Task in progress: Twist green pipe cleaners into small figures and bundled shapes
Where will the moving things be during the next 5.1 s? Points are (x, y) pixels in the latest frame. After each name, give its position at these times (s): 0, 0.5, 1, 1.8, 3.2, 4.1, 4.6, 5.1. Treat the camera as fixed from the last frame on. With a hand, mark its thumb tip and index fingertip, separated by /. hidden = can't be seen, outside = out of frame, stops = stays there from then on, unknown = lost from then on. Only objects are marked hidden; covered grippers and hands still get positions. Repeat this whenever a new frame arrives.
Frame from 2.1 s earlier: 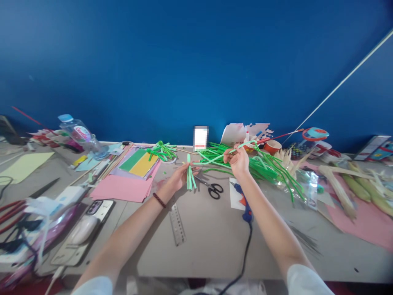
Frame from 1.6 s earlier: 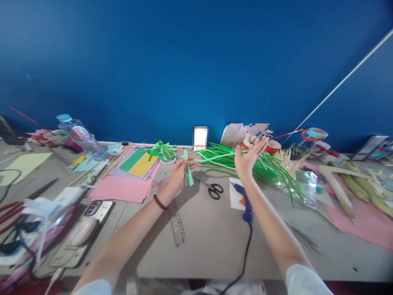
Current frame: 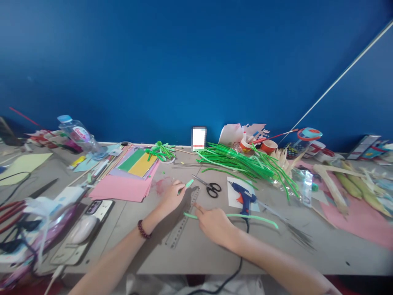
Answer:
folded light green pipe cleaner bundle: (186, 187) (188, 189) (188, 192) (189, 192) (186, 184) (198, 194) (198, 196) (197, 197)
long light green pipe cleaner: (232, 216) (227, 212) (226, 213) (235, 189) (230, 186) (234, 214) (235, 214) (217, 197)
clear ruler: (183, 219) (181, 219) (182, 219) (176, 236) stops
left hand: (187, 188)/(189, 194) (188, 192)/(190, 192) (189, 192)/(189, 195) (188, 197)/(190, 198) (186, 186)/(187, 188) (202, 189)/(200, 190) (200, 188)/(201, 192) (198, 188)/(199, 190)
right hand: (203, 221)/(196, 214) (198, 217)/(194, 212) (198, 218)/(194, 214) (205, 200)/(194, 183) (203, 183)/(203, 189) (204, 188)/(204, 192) (205, 190)/(204, 194) (202, 191)/(199, 184)

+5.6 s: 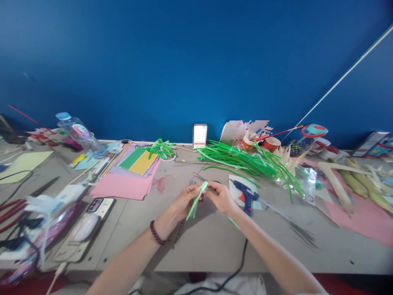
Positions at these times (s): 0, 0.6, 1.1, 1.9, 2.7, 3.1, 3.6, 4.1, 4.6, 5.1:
folded light green pipe cleaner bundle: (198, 198) (200, 193) (200, 192) (197, 194) (201, 188) stops
long light green pipe cleaner: (231, 219) (216, 192) (216, 193) (216, 195) (237, 194) (237, 196) (237, 199) (238, 202) (238, 206) (237, 206)
left hand: (201, 190)/(202, 194) (205, 191)/(200, 186) (204, 189)/(204, 188) (201, 186)/(202, 189) (205, 189)/(204, 189) (204, 190)/(206, 189) (201, 190)/(204, 189) (202, 192)/(205, 190) (200, 191)/(202, 193) (200, 191)/(202, 193)
right hand: (202, 191)/(197, 186) (205, 187)/(202, 187) (205, 188)/(202, 188) (208, 190)/(201, 186) (208, 188)/(203, 187) (209, 187)/(204, 188) (207, 188)/(203, 184) (207, 187)/(204, 189) (208, 188)/(205, 192) (208, 189)/(205, 193)

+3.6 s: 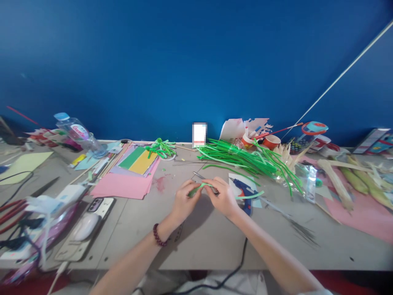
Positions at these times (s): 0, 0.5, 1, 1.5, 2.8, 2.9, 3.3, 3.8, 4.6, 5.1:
long light green pipe cleaner: (236, 197) (238, 200) (237, 204) stops
right hand: (207, 186)/(202, 183) (206, 185)/(204, 188) (208, 187)/(205, 191) (208, 188)/(204, 192) (207, 190)/(203, 192) (207, 190)/(202, 191) (204, 192)/(200, 192) (204, 188)/(200, 187) (205, 188)/(201, 185) (204, 191)/(197, 187)

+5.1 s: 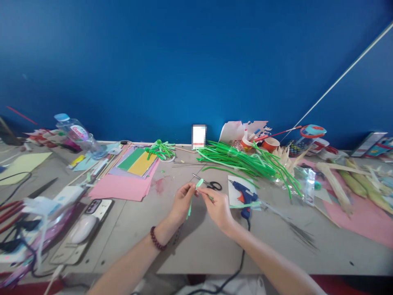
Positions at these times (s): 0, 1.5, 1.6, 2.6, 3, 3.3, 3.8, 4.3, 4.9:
long light green pipe cleaner: (233, 207) (238, 208) (238, 208) (237, 209) (236, 209) (235, 208) (235, 208) (235, 205) (238, 201)
right hand: (203, 193)/(196, 190) (204, 188)/(200, 188) (204, 188)/(201, 188) (203, 188)/(204, 190) stops

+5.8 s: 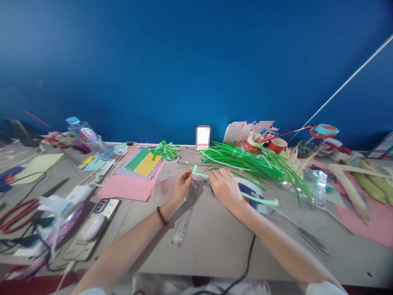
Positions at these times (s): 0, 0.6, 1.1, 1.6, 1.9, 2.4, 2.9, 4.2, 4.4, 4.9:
folded light green pipe cleaner bundle: (192, 175) (182, 179) (184, 180) (186, 181) (193, 174) (198, 180) (197, 179) (203, 172) stops
long light green pipe cleaner: (239, 193) (180, 166) (216, 180) (224, 188) (223, 189) (232, 188) (231, 185) (241, 181) (241, 185) (241, 176)
blue hot glue gun: (251, 194) (252, 196) (298, 211) (306, 222) stops
white paper sheet: (245, 185) (245, 189) (289, 205) (296, 214) stops
black-handled scissors: (208, 184) (208, 184) (208, 184) (211, 192) (198, 176) (203, 177) stops
left hand: (195, 176)/(193, 174) (185, 168)/(184, 170) (186, 170)/(185, 170) (189, 172)/(188, 172) (195, 177)/(194, 175) (199, 181)/(199, 180) (199, 180)/(197, 177) (205, 175)/(206, 172) (204, 175)/(206, 174) (204, 172)/(205, 173)
right hand: (212, 180)/(207, 176) (243, 208)/(235, 201) (285, 225)/(277, 216) (210, 195)/(210, 183) (196, 178)/(197, 174) (198, 179)/(201, 182) (201, 178)/(202, 181) (208, 171)/(206, 173) stops

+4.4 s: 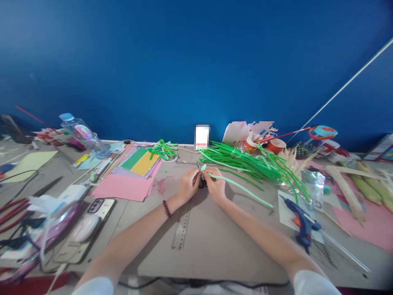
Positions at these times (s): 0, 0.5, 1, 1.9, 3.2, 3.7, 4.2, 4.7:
folded light green pipe cleaner bundle: (200, 172) (199, 170) (197, 176) (197, 173) (196, 182) (191, 179) (187, 176) (193, 177)
long light green pipe cleaner: (239, 186) (240, 177) (233, 181) (230, 179) (232, 184) (227, 200) (230, 179) (225, 170)
left hand: (202, 176)/(204, 174) (202, 172)/(203, 174) (203, 172)/(203, 173) (198, 173)/(197, 172) (202, 174)/(201, 175) (197, 169)/(195, 173) (191, 167)/(191, 167) (196, 168)/(197, 170)
right hand: (205, 172)/(202, 174) (204, 170)/(202, 173) (204, 169)/(203, 171) (202, 172)/(201, 172) (204, 175)/(202, 176) (207, 211)/(202, 210) (190, 173)/(192, 174) (197, 168)/(198, 169)

